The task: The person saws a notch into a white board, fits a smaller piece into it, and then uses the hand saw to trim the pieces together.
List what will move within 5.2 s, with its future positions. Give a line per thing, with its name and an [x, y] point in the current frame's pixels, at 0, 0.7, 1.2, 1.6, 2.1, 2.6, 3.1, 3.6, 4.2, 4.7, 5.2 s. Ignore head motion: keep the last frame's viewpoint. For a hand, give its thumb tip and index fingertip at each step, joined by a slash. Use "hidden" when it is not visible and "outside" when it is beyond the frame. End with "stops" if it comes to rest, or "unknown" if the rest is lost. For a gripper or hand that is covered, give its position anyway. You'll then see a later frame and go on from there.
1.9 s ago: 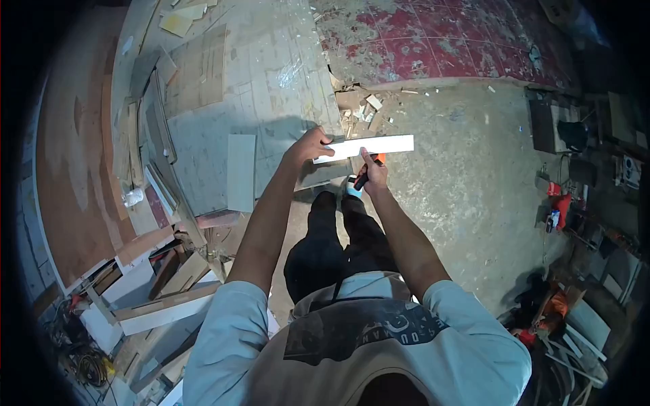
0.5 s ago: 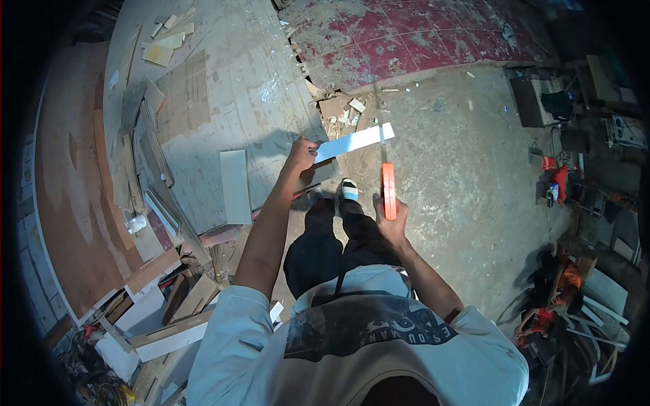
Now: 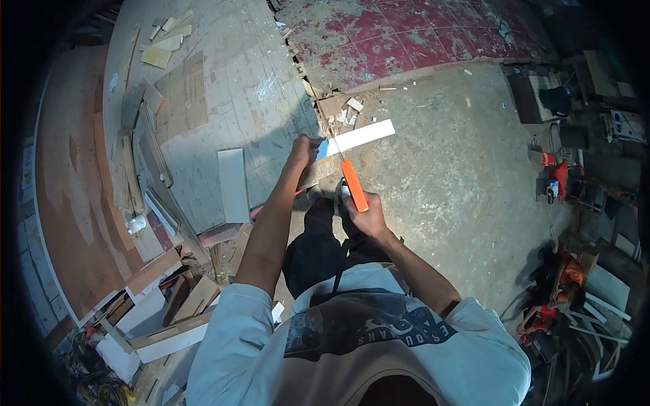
long white board: [352, 139] [353, 138] [353, 136] [354, 136] [354, 138] [353, 135] [353, 133] [353, 134] [353, 135] [350, 132] [273, 130]
short white wood block: [322, 149] [323, 150] [323, 150] [324, 149] [323, 151] [324, 151] [324, 149] [325, 148] [324, 149] [325, 146] [244, 171]
orange-handled hand saw: [342, 158] [338, 155] [335, 155] [337, 153] [337, 160] [335, 154] [347, 177] [346, 153] [339, 148] [369, 156] [361, 105]
left hand: [315, 150]/[320, 139] [319, 150]/[322, 145] [326, 159]/[322, 139] [325, 157]/[324, 140] [324, 160]/[322, 140] [326, 159]/[323, 140] [326, 158]/[323, 139] [327, 156]/[324, 139] [326, 157]/[325, 141] [326, 157]/[321, 140] [255, 178]/[239, 159]
right hand: [344, 197]/[350, 205] [341, 193]/[343, 200] [339, 195]/[343, 201] [340, 192]/[342, 198] [339, 203]/[345, 209] [338, 194]/[343, 200] [353, 230]/[362, 238] [353, 195]/[357, 203] [347, 186]/[349, 191] [382, 209]/[390, 223] [364, 147]/[374, 154]

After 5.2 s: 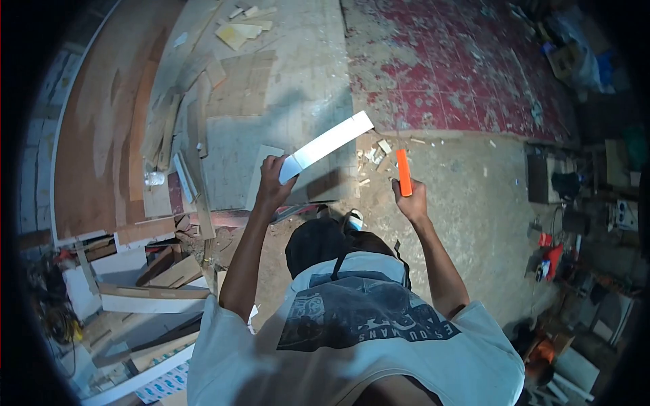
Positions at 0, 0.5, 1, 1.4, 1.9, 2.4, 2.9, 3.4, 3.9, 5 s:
long white board: [325, 144] [310, 128] [288, 128] [285, 117] [306, 123] [308, 138] [312, 139] [312, 133] [312, 132] [310, 140]
short white wood block: [289, 168] [266, 158] [229, 164] [232, 150] [254, 145] [256, 163] [261, 161] [252, 154] [255, 155] [264, 159]
orange-handled hand saw: [400, 148] [316, 123] [298, 123] [309, 125] stops
left hand: [295, 178]/[289, 157] [269, 170]/[263, 142] [238, 185]/[230, 137] [240, 169]/[233, 128] [259, 161]/[249, 122] [223, 162]/[236, 141] [232, 167]/[236, 151] [242, 165]/[239, 138] [241, 162]/[241, 138] [247, 171]/[235, 136]
right hand: [393, 182]/[398, 190] [327, 185]/[330, 178] [299, 165]/[300, 156] [295, 185]/[296, 169] [259, 149]/[271, 130] [272, 167]/[276, 141] [276, 170]/[283, 134] [267, 164]/[274, 133] [275, 153]/[284, 134] [290, 157]/[292, 131]

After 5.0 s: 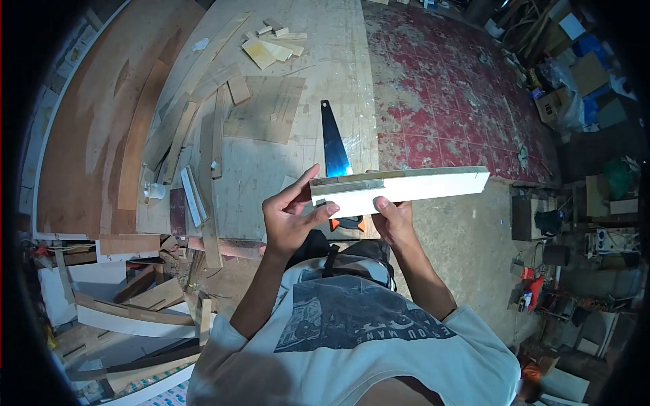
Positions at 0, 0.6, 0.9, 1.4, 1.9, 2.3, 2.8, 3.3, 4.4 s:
long white board: [401, 186] [405, 188] [405, 190] [405, 190] [410, 188] [411, 186] [413, 181] [414, 181] [409, 188]
short white wood block: [348, 197] [354, 199] [353, 202] [352, 204] [356, 201] [356, 196] [362, 191] [360, 191] [375, 203]
left hand: [335, 208]/[317, 166] [342, 225]/[319, 166] [332, 220]/[326, 182] [330, 221]/[324, 185] [332, 217]/[330, 181] [331, 215]/[331, 176] [339, 219]/[318, 149] [339, 205]/[331, 166] [342, 222]/[347, 196]
right hand: [375, 199]/[372, 173] [380, 195]/[382, 183] [381, 201]/[380, 185] [381, 202]/[379, 185] [375, 207]/[382, 185] [376, 202]/[382, 181] [382, 193]/[386, 175] [381, 196]/[385, 178] [399, 197]/[392, 181]

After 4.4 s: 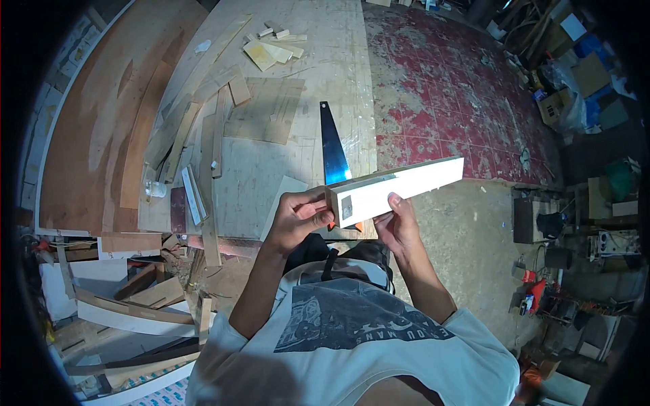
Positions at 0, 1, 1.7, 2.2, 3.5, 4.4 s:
long white board: [400, 185] [396, 194] [409, 199] [417, 209] [403, 180] [394, 193]
short white wood block: [366, 200] [363, 205] [354, 211] [346, 211] [341, 195] [336, 212]
left hand: [331, 218]/[338, 193] [322, 229]/[335, 204] [330, 228]/[329, 196] [327, 220]/[325, 189] [349, 212]/[345, 175] [346, 223]/[345, 191]
right hand: [390, 194]/[384, 179] [387, 196]/[380, 189] [375, 214]/[379, 191] [366, 224]/[371, 195] [358, 194]/[365, 181] [343, 212]/[347, 203]

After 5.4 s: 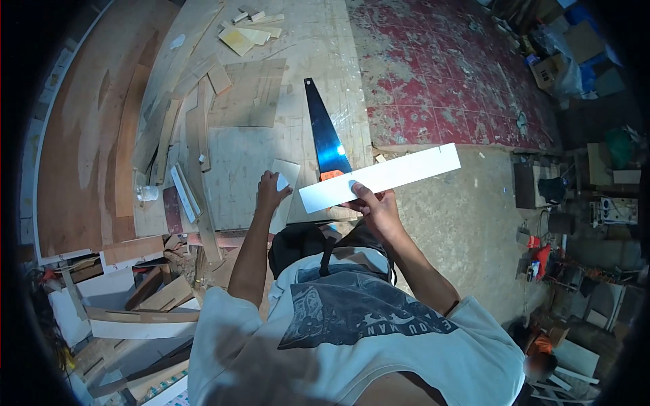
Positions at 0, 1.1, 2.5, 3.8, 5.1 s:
long white board: [380, 177] [368, 167] [389, 174] [397, 184] [395, 185]
orange-handled hand saw: [329, 147] [329, 147] [447, 171] [412, 184] [415, 180]
left hand: [291, 188]/[278, 173] [324, 175]/[320, 185] [368, 191]/[363, 173] [370, 180]/[369, 174] [368, 180]/[367, 179]
right hand: [357, 183]/[349, 181] [339, 182]/[330, 187] [433, 218]/[433, 215] [389, 231]/[390, 224] [393, 222]/[393, 223]

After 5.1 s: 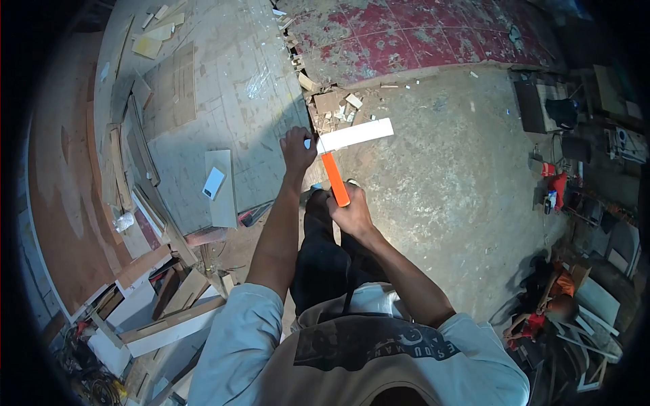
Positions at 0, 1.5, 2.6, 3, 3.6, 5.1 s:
right hand: [333, 198]/[336, 196] [324, 187]/[326, 186] [330, 203]/[333, 199] [329, 202]/[332, 198] [330, 201]/[332, 198] [319, 199]/[324, 196]

